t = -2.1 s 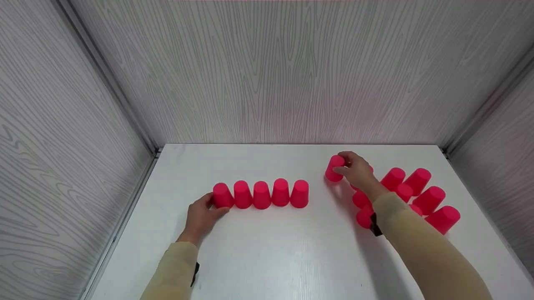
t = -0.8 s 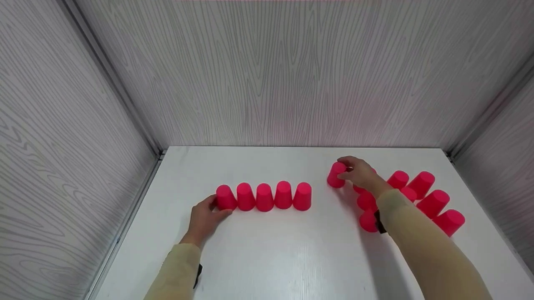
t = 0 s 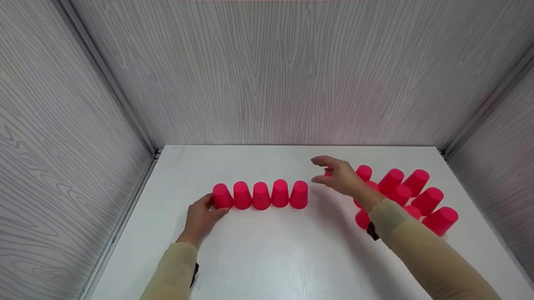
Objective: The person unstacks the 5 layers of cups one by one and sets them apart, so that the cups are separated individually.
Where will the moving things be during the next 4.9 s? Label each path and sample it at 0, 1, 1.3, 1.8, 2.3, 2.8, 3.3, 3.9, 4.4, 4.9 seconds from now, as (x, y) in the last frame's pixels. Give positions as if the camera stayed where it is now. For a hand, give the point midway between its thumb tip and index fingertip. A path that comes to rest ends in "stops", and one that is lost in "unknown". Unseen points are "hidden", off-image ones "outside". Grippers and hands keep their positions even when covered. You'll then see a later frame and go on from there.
red plastic cup: (299, 195) (316, 192) (330, 192) (337, 191) stops
red plastic cup: (279, 193) (279, 193) (279, 193) (279, 193) (279, 193) (279, 193) (279, 193) (289, 196) (317, 198) (335, 206)

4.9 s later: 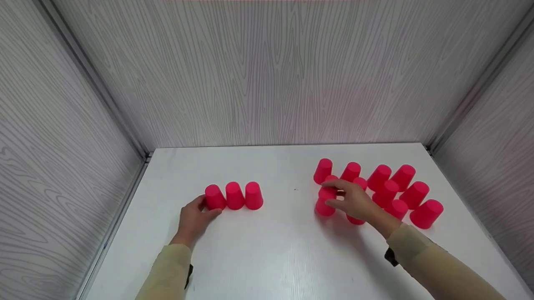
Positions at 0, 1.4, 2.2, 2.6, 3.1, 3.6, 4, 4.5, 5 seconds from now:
red plastic cup: (254, 196) (254, 196) (254, 196) (254, 196) (254, 196) (280, 183) (297, 174) stops
right hand: (320, 191) (325, 194) (261, 173) (250, 181) (249, 184) (276, 172) (292, 162) stops

